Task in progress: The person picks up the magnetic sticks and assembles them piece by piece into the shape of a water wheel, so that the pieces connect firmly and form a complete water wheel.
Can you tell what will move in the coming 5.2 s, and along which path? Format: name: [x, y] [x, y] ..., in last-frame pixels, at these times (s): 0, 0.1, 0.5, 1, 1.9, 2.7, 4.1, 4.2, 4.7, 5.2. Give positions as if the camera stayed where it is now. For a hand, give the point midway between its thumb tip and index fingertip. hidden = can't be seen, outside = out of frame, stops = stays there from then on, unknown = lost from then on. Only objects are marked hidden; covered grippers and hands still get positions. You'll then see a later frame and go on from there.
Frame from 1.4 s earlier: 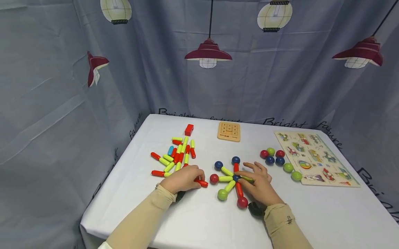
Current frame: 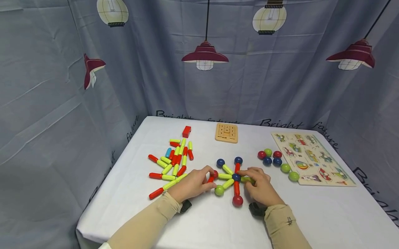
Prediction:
yellow magnetic stick: [228, 169] [228, 169] [228, 167] [227, 167] [227, 168] [232, 167] [239, 172] stops
red magnetic stick: [211, 179] [211, 178] [211, 178] [213, 178] [212, 179] [215, 170] [221, 167] stops
left hand: [219, 182] [220, 181] [218, 180] [221, 183] [223, 192] [219, 183] [191, 172] [191, 172] [190, 167] [209, 177]
right hand: [246, 179] [245, 179] [245, 179] [245, 179] [245, 179] [249, 174] [259, 176] stops

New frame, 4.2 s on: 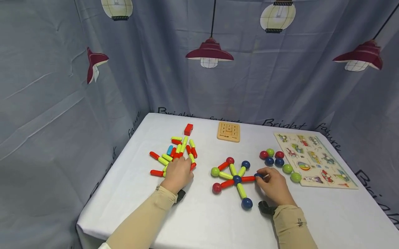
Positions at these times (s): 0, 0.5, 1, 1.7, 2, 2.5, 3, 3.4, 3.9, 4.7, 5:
red magnetic stick: hidden hidden [208, 172] [211, 178] [210, 176] [211, 178] [213, 179] [212, 180] [213, 176] [213, 172] [213, 172]
yellow magnetic stick: [191, 158] [191, 158] [191, 158] [191, 158] [191, 158] [191, 158] [191, 158] [191, 158] [191, 158] [197, 168] [197, 168]
left hand: [193, 171] [192, 166] [211, 176] [215, 180] [216, 179] [222, 183] [222, 190] [221, 190] [221, 185] [200, 169] [201, 170]

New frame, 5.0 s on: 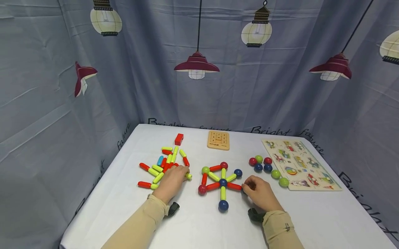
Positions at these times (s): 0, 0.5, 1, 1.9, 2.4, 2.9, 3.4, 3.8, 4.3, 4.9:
yellow magnetic stick: [188, 176] [209, 194] [209, 195] [209, 194] [210, 195] [208, 194] [208, 194] [208, 194] hidden hidden
red magnetic stick: [180, 161] [180, 161] [180, 161] [180, 161] [180, 161] [180, 161] [183, 169] [184, 174] [226, 195] [225, 195]
left hand: [192, 178] [213, 198] [212, 195] [213, 195] [214, 196] [208, 180] [191, 174] [191, 177] [232, 198] [232, 198]
right hand: [248, 187] [247, 186] [232, 190] [226, 193] [226, 192] [232, 185] [243, 185] [243, 187] stops

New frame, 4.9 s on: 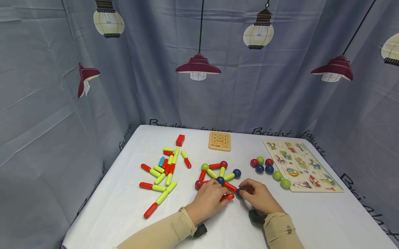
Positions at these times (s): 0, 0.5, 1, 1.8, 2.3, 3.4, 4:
yellow magnetic stick: [229, 177] [230, 177] [233, 188] [228, 189] [229, 190] [229, 188] [226, 187]
red magnetic stick: [214, 166] [215, 167] [229, 169] [235, 173] stops
red magnetic stick: [202, 176] [203, 176] [212, 168] [219, 165] [222, 166] stops
red magnetic stick: [229, 196] [230, 199] [218, 199] [206, 189] [207, 188] hidden [204, 177]
yellow magnetic stick: [171, 186] [171, 186] [171, 186] [171, 186] hidden [228, 197] [223, 197]
left hand: [234, 199] [234, 202] [223, 202] [206, 185] [181, 183] [234, 199] [226, 199]
right hand: [243, 190] [243, 188] [247, 189] [246, 183] stops

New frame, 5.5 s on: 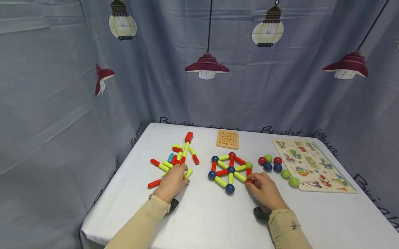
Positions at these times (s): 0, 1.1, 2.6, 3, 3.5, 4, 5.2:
yellow magnetic stick: [231, 178] [231, 178] hidden [221, 180] stops
red magnetic stick: [249, 172] [249, 173] [245, 176] [243, 183] stops
red magnetic stick: [240, 160] [240, 161] [240, 164] [241, 168] stops
yellow magnetic stick: [221, 182] [224, 185] [210, 174] [210, 178] stops
red magnetic stick: hidden [220, 182] [230, 186] [226, 189] stops
yellow magnetic stick: [188, 174] hidden [202, 175] [202, 173] [199, 178] [213, 171] [227, 168]
left hand: [189, 181] [222, 186] [232, 188] [212, 178] [206, 181] [217, 171] [210, 169]

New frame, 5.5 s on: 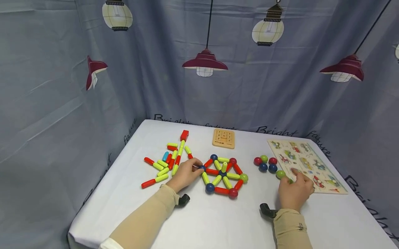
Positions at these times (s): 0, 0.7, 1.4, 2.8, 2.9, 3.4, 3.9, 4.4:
red magnetic stick: [178, 160] [178, 160] [178, 160] [179, 157] [180, 157] [187, 157] [195, 157] [193, 156]
left hand: [207, 169] [207, 168] [207, 169] [188, 163] [186, 163] [187, 166] [203, 157] [201, 156]

